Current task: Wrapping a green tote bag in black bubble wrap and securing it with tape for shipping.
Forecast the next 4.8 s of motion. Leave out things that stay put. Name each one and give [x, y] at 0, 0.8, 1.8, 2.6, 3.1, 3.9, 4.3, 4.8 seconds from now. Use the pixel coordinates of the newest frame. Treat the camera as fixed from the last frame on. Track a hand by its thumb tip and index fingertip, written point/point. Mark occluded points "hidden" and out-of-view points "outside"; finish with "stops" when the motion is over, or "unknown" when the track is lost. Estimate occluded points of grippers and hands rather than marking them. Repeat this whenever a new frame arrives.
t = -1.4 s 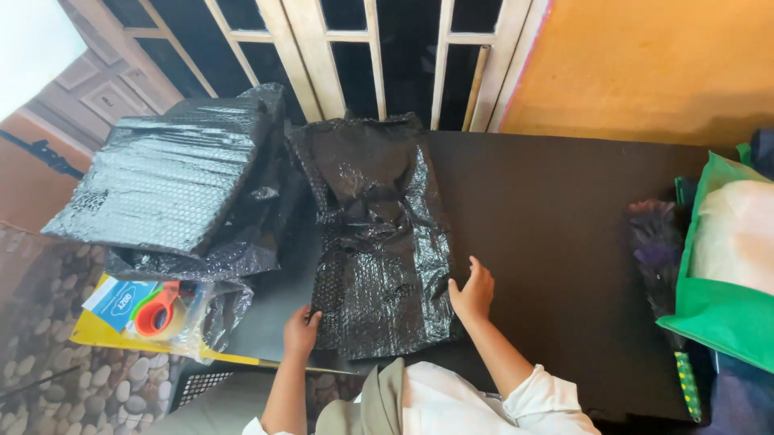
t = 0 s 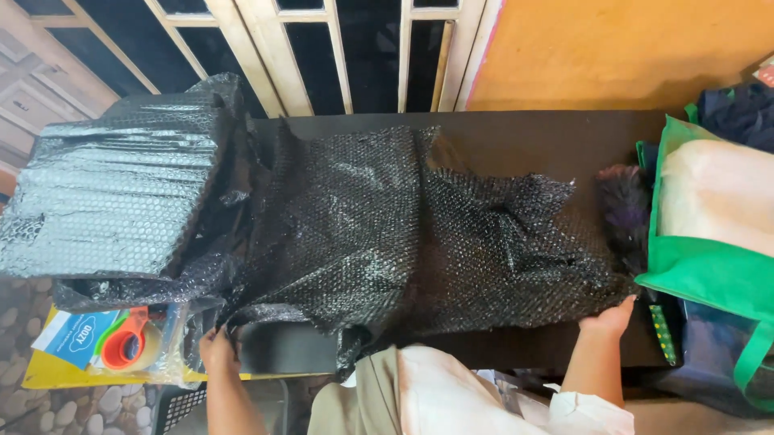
green tote bag with pillow: [718, 224] [718, 224] outside outside outside outside [702, 249] [660, 268]
black bubble wrap sheet: [411, 248] [486, 237] [564, 254] [560, 246] [547, 203] [540, 209] [534, 223] [534, 223]
left hand: [223, 324]/[216, 324] [381, 326]/[357, 290] [417, 306]/[395, 281] [416, 312]/[391, 292] [403, 308]/[365, 289] [435, 317]/[416, 284] [439, 313]/[420, 279] [506, 285]/[480, 263]
right hand: [616, 282]/[623, 297] [479, 296]/[491, 261] [673, 265]/[703, 268] [538, 243]/[540, 207] [593, 181]/[617, 170] [749, 237]/[761, 254] [586, 277]/[597, 288] [723, 272]/[749, 264]

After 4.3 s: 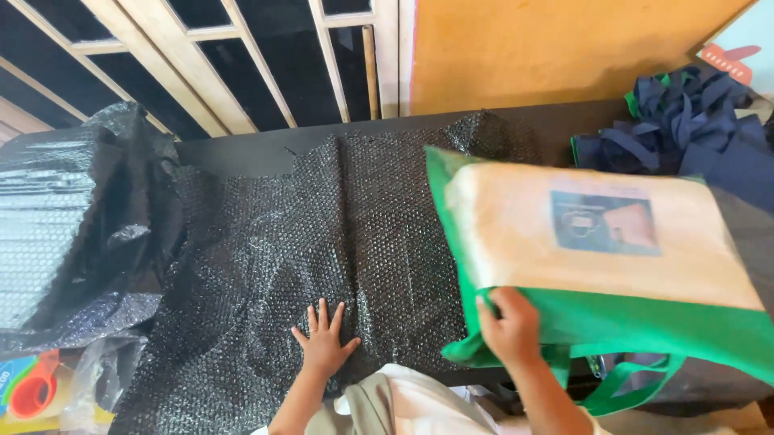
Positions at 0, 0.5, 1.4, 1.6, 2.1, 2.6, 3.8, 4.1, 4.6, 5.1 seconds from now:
green tote bag with pillow: [595, 263] [580, 277] [576, 274] [523, 273] [424, 288] [407, 274] [363, 277] [360, 274] [344, 282] [362, 283]
black bubble wrap sheet: [333, 272] [333, 272] [333, 272] [333, 272] [333, 272] [333, 272] [333, 272] [521, 231] [557, 253] [564, 244]
left hand: [360, 337]/[340, 302] [420, 306]/[401, 281] [419, 291]/[414, 273] [362, 299]/[355, 280] [297, 319]/[294, 311] [218, 311]/[203, 287] [233, 303]/[226, 307] [229, 302]/[229, 309] [208, 316]/[203, 321] [239, 308]/[235, 316]
right hand: [483, 299]/[494, 310] [638, 280]/[663, 270] [771, 293]/[772, 304] [708, 306]/[714, 305] [562, 302]/[566, 292] [724, 291]/[632, 234] [525, 279]/[566, 271] [526, 280]/[534, 273] [668, 254]/[677, 251] [482, 288]/[494, 279]

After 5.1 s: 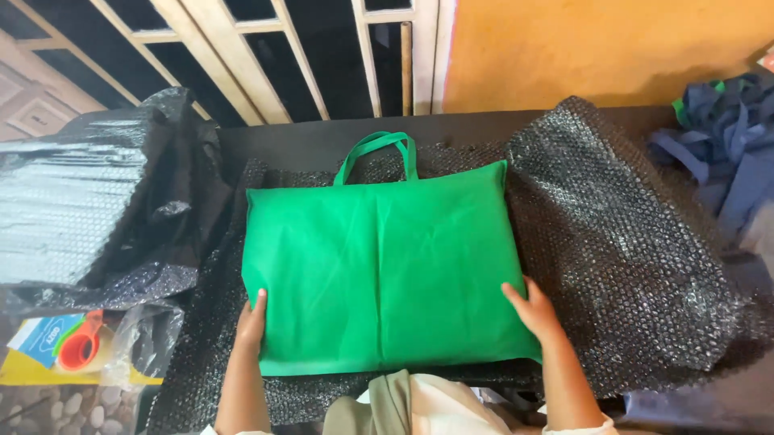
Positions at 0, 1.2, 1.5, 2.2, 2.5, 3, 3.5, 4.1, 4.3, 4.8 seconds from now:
green tote bag with pillow: [382, 272] [443, 277] [442, 270] [433, 276] [419, 276] [413, 272] [420, 283] [422, 282] [424, 281] [432, 281]
black bubble wrap sheet: [593, 248] [237, 307] [230, 299] [221, 295] [221, 295] [609, 258] [609, 260] [610, 263] [598, 261] [598, 271]
left hand: [263, 286]/[259, 294] [194, 303]/[193, 284] [160, 302]/[153, 289] [274, 318]/[262, 298] [288, 302]/[290, 301] [283, 298]/[284, 297] [291, 303]/[287, 297] [259, 239]/[255, 242] [229, 218]/[213, 209] [303, 306]/[284, 293]
right hand: [502, 286]/[516, 278] [298, 367]/[289, 361] [298, 357]/[293, 353] [404, 302]/[420, 285] [577, 328]/[628, 338] [663, 291]/[692, 295] unknown

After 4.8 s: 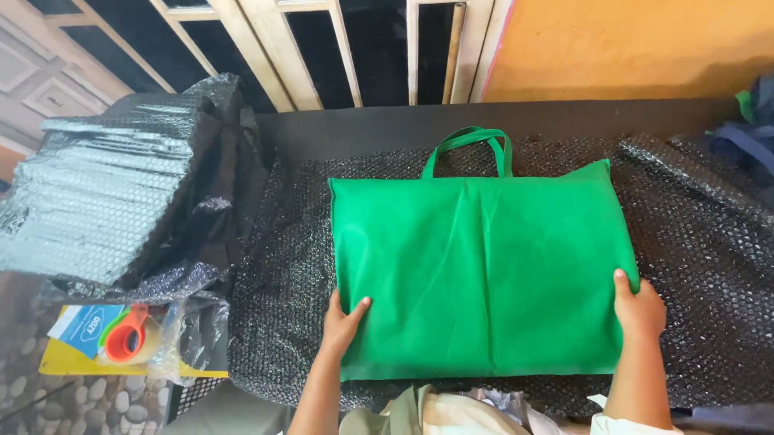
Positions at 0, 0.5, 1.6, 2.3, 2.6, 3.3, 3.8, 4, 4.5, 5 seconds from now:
green tote bag with pillow: [481, 274] [461, 271] [477, 262] [512, 270] stops
black bubble wrap sheet: [689, 272] [689, 272] [281, 299] [292, 286] [283, 294] [376, 293] [383, 277] [384, 285] [385, 270] [380, 272]
left hand: [365, 300]/[340, 285] [343, 299]/[313, 288] [261, 372]/[259, 376] [241, 362]/[231, 365] [209, 367]/[213, 354] [435, 367]/[434, 326] [451, 386]/[436, 329] [445, 378]/[437, 329] [416, 372]/[386, 325] [419, 375]/[387, 330]
right hand: [620, 270]/[629, 291] [609, 280]/[610, 281] [628, 265]/[627, 265] [450, 320]/[450, 295] [452, 337]/[454, 313] [546, 415]/[538, 396] [452, 329]/[459, 313] [414, 264]/[430, 239] [425, 241]/[425, 217] [464, 256]/[461, 250]

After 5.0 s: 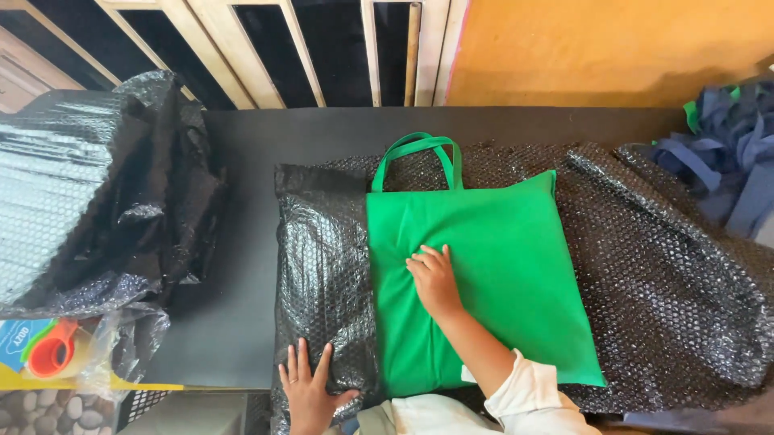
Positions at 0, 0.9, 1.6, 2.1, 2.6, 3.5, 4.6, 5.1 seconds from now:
green tote bag with pillow: [474, 284] [467, 287] [441, 265] [448, 269] [452, 269] [367, 240] stops
black bubble wrap sheet: [324, 284] [324, 283] [303, 272] [309, 272] [309, 274] [304, 278] [658, 298] [604, 273]
left hand: [361, 390]/[328, 345] [326, 390]/[280, 344] [318, 386]/[268, 343] [336, 374]/[309, 321] [320, 357]/[312, 324] [323, 361]/[320, 321] [384, 361]/[337, 299] [384, 358]/[339, 302]
right hand: [408, 268]/[406, 262] [567, 279]/[567, 292] [548, 258]/[545, 268] [554, 265]/[551, 271] [550, 276]/[550, 289] [338, 332]/[342, 316] [726, 323]/outside [613, 287]/[605, 268]

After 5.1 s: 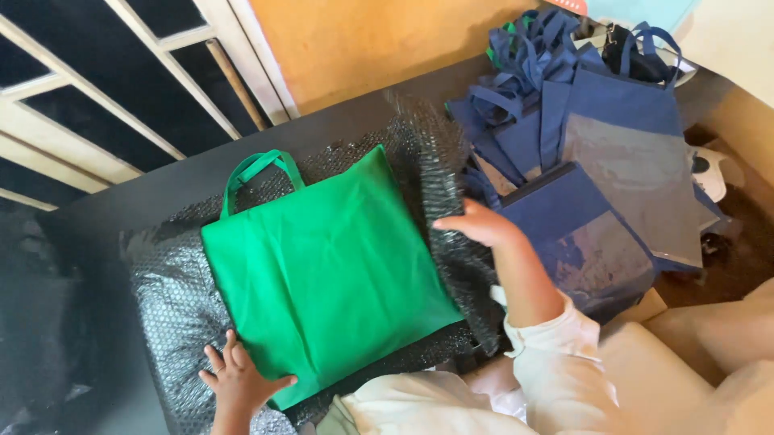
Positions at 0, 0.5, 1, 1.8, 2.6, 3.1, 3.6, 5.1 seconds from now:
black bubble wrap sheet: [441, 217] [328, 277] [329, 288] [299, 305] [278, 316] [278, 321] [267, 327] [285, 302]
left hand: [294, 375]/[233, 342] [265, 331]/[248, 330] [285, 323]/[264, 324] [227, 337]/[229, 323] [193, 341]/[197, 356] [203, 339]/[208, 341] [173, 365]/[151, 365] [223, 371]/[215, 365]
right hand: [436, 228]/[435, 214] [285, 388]/[286, 358] outside/[280, 425] [247, 367]/[244, 334] [199, 431]/[207, 369] outside/[208, 423] outside/[183, 426] [164, 266]/[185, 264]

